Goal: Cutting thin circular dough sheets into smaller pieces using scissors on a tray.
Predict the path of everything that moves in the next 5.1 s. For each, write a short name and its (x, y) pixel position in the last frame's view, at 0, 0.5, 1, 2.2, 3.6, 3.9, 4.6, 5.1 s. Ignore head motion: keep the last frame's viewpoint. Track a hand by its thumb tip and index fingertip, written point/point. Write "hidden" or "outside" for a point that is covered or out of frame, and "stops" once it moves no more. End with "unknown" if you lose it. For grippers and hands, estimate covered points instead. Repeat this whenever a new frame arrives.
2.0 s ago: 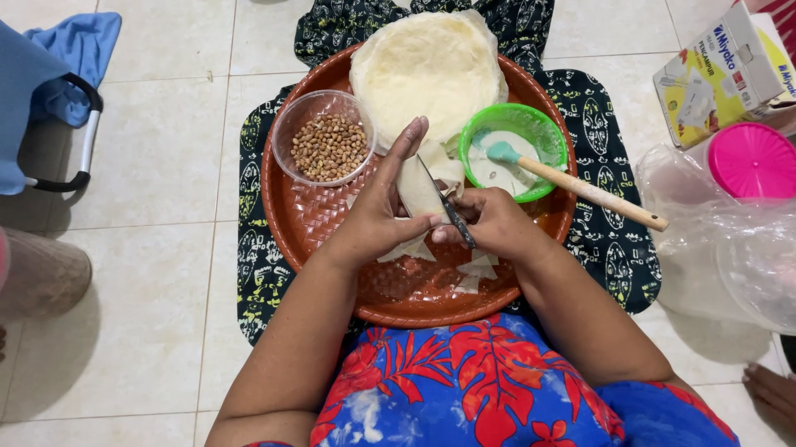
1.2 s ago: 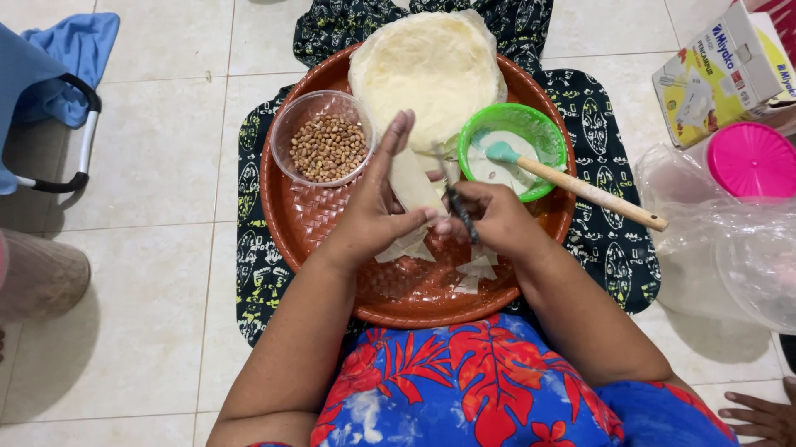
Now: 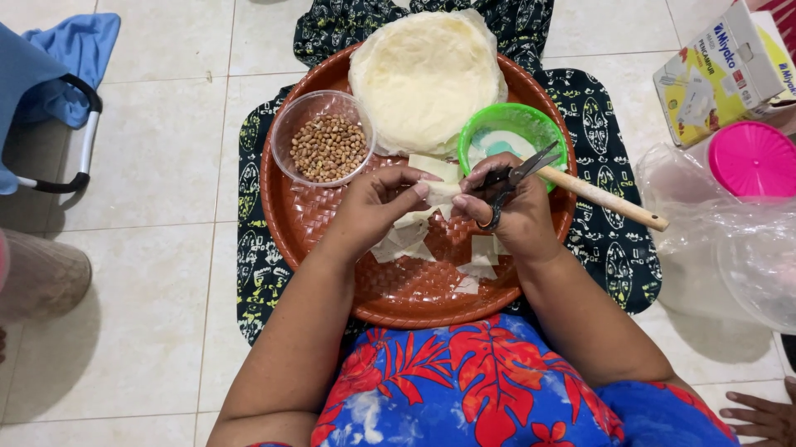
black-handled scissors: (511, 180) (505, 185) (496, 195) (476, 217) (458, 205) (451, 217) (449, 231) (446, 234)
thin dough strip: (440, 192) (437, 203) (441, 204) (400, 174) (390, 167) (392, 171) (405, 194) (407, 196)
left hand: (423, 189)/(428, 179) (426, 192)/(433, 192) (436, 210)/(437, 193) (392, 164)/(399, 154) (387, 194)/(388, 159) (387, 194)/(395, 148) (393, 214)/(414, 171) (399, 215)/(422, 169)
right hand: (458, 201)/(473, 178) (455, 205)/(467, 181) (455, 215)/(462, 188) (437, 256)/(440, 224) (433, 236)/(438, 195) (441, 261)/(435, 231) (443, 275)/(436, 248) (442, 275)/(436, 250)

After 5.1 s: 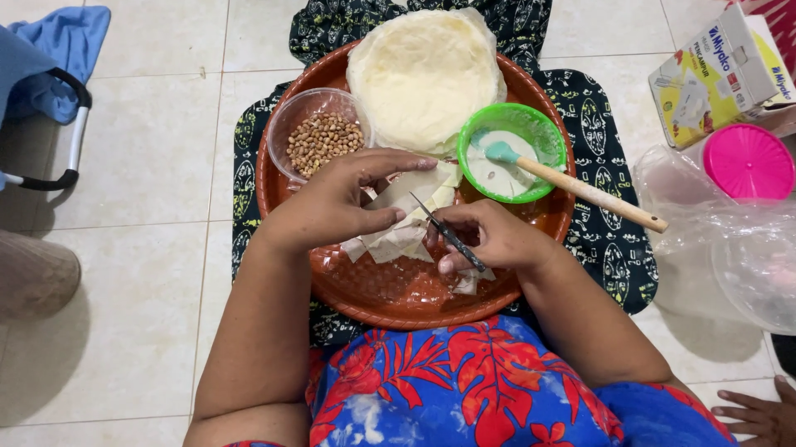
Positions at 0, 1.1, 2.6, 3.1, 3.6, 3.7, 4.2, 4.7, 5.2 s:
black-handled scissors: (445, 231) (440, 225) (495, 181) (448, 228) (443, 231) (442, 230) (442, 231) (443, 238) (475, 205)
thin dough piece: hidden hidden (432, 216) (391, 173) (407, 191) (407, 192) (412, 199) hidden hidden
left hand: (399, 212)/(423, 165) (403, 216)/(428, 169) (423, 232)/(434, 200) (385, 196)/(399, 155) (403, 209)/(424, 173) (405, 208)/(426, 172) (410, 218)/(434, 181) (376, 223)/(400, 158) (440, 235)/(464, 163)
right hand: (441, 272)/(435, 247) (433, 265)/(437, 246) (453, 212)/(463, 188) (437, 264)/(433, 241) (438, 274)/(442, 251) (440, 273)/(440, 249) (436, 272)/(440, 250) (437, 277)/(440, 254) (440, 237)/(446, 210)

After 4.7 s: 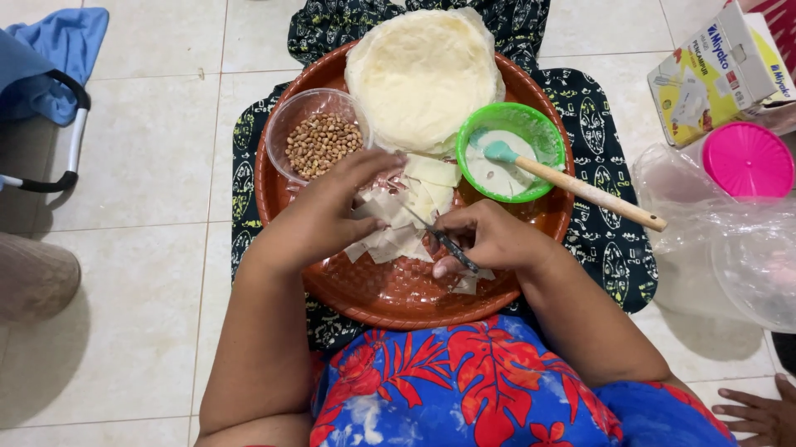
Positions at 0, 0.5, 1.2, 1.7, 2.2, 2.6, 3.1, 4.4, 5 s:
black-handled scissors: (442, 238) (473, 205) (486, 187) (443, 234) (439, 231) (440, 229) (465, 217) (526, 162) (505, 214)
thin dough piece: hidden hidden (420, 203) (397, 180) (403, 191) (409, 200) (386, 164) hidden hidden
thin dough piece: hidden hidden hidden hidden hidden hidden hidden (432, 169) (419, 187)
left hand: (375, 223)/(398, 159) (438, 236)/(462, 164) (409, 219)/(425, 196) (391, 201)/(405, 166) (402, 209)/(417, 175) (409, 217)/(426, 181) (373, 203)/(384, 160) (410, 177)/(417, 168) (403, 169)/(406, 163)
right hand: (436, 278)/(439, 254) (439, 238)/(445, 210) (448, 213)/(455, 174) (437, 277)/(442, 253) (437, 274)/(438, 250) (434, 273)/(436, 248) (442, 240)/(443, 218) (474, 174)/(498, 150) (449, 228)/(462, 202)

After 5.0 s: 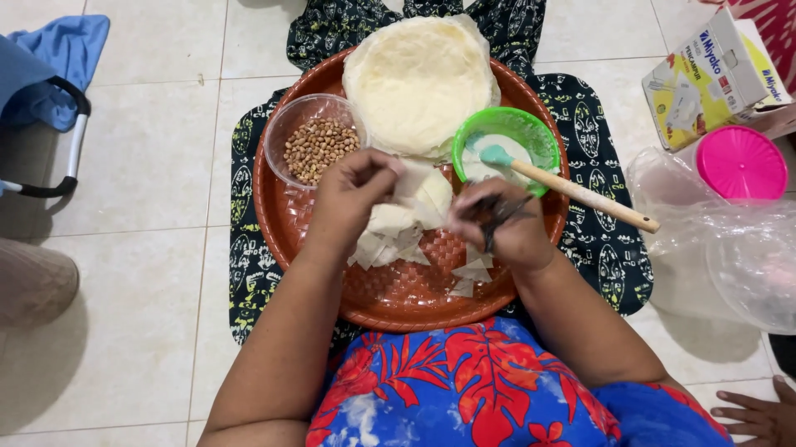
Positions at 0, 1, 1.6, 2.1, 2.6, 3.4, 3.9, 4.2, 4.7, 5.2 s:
black-handled scissors: (500, 216) (446, 241) (443, 245) (442, 242) (439, 239) (445, 237) (466, 214) (487, 187) (444, 229) (441, 238)
thin dough piece: (414, 190) (391, 193) (403, 203) (407, 205) (409, 210) (400, 190) hidden hidden hidden hidden
thin dough piece: hidden hidden hidden hidden hidden hidden hidden (423, 223) (379, 179) (401, 201)
left hand: (399, 173)/(401, 167) (381, 210)/(399, 166) (398, 224)/(423, 183) (395, 228)/(423, 187) (401, 228)/(429, 186) (378, 243)/(407, 167) (421, 249)/(454, 174) (408, 235)/(416, 199) (375, 203)/(382, 166) (396, 217)/(413, 184)
right hand: (445, 230)/(457, 205) (443, 290)/(445, 262) (440, 289)/(441, 262) (438, 283)/(438, 261) (435, 279)/(435, 257) (439, 277)/(436, 253) (446, 250)/(448, 227) (448, 221)/(454, 195) (433, 272)/(437, 248) (434, 284)/(440, 258)

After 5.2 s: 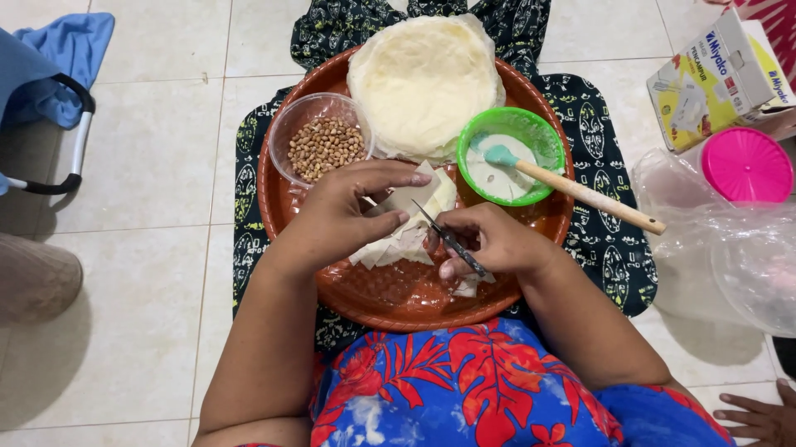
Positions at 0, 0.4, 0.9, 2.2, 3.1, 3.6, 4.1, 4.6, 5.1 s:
black-handled scissors: (445, 236) (444, 235) (441, 234) (468, 211) (454, 222) (444, 242) stops
thin dough piece: hidden hidden hidden hidden (389, 179) (405, 203) (406, 210) (410, 217) (404, 212)
left hand: (401, 215)/(419, 182) (405, 220)/(424, 183) (406, 227)/(425, 191) (429, 241)/(459, 174) (387, 212)/(395, 162) (397, 228)/(416, 187) (395, 231)/(420, 190) (405, 238)/(430, 198) (392, 237)/(416, 187)
right hand: (439, 282)/(445, 256) (437, 274)/(438, 251) (436, 273)/(437, 251) (439, 238)/(443, 205) (440, 256)/(430, 225) (441, 289)/(446, 264) (440, 286)/(439, 264) stops

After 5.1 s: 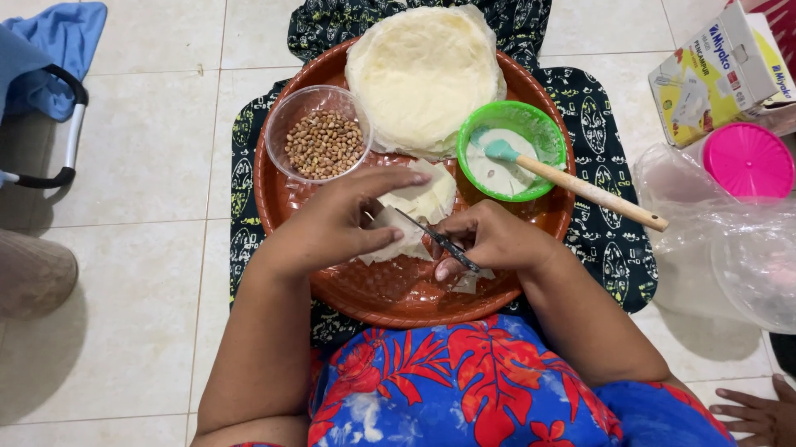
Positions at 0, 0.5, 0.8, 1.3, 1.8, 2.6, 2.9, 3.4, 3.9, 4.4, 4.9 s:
black-handled scissors: (439, 240) (489, 175) (537, 152) (535, 153) (533, 149) (535, 152) (507, 171) (500, 173) (492, 180) (497, 178) (495, 251)
left hand: (393, 233)/(418, 183) (371, 197)/(381, 144) (409, 225)/(430, 191) (407, 187)/(407, 179) (394, 190)/(408, 178) (437, 183)/(437, 176) (429, 171)/(434, 163) (407, 170)/(422, 170) (431, 190)/(432, 182) (428, 183)/(428, 181) (430, 198)/(428, 194)
right hand: (441, 281)/(439, 259) (451, 202)/(463, 170) (493, 164)/(505, 152) (488, 168)/(499, 154) (485, 170)/(497, 155) (489, 170)/(500, 155) (463, 191)/(475, 157) (455, 199)/(464, 172) (451, 205)/(459, 180) (452, 207)/(462, 177) (482, 289)/(492, 266)

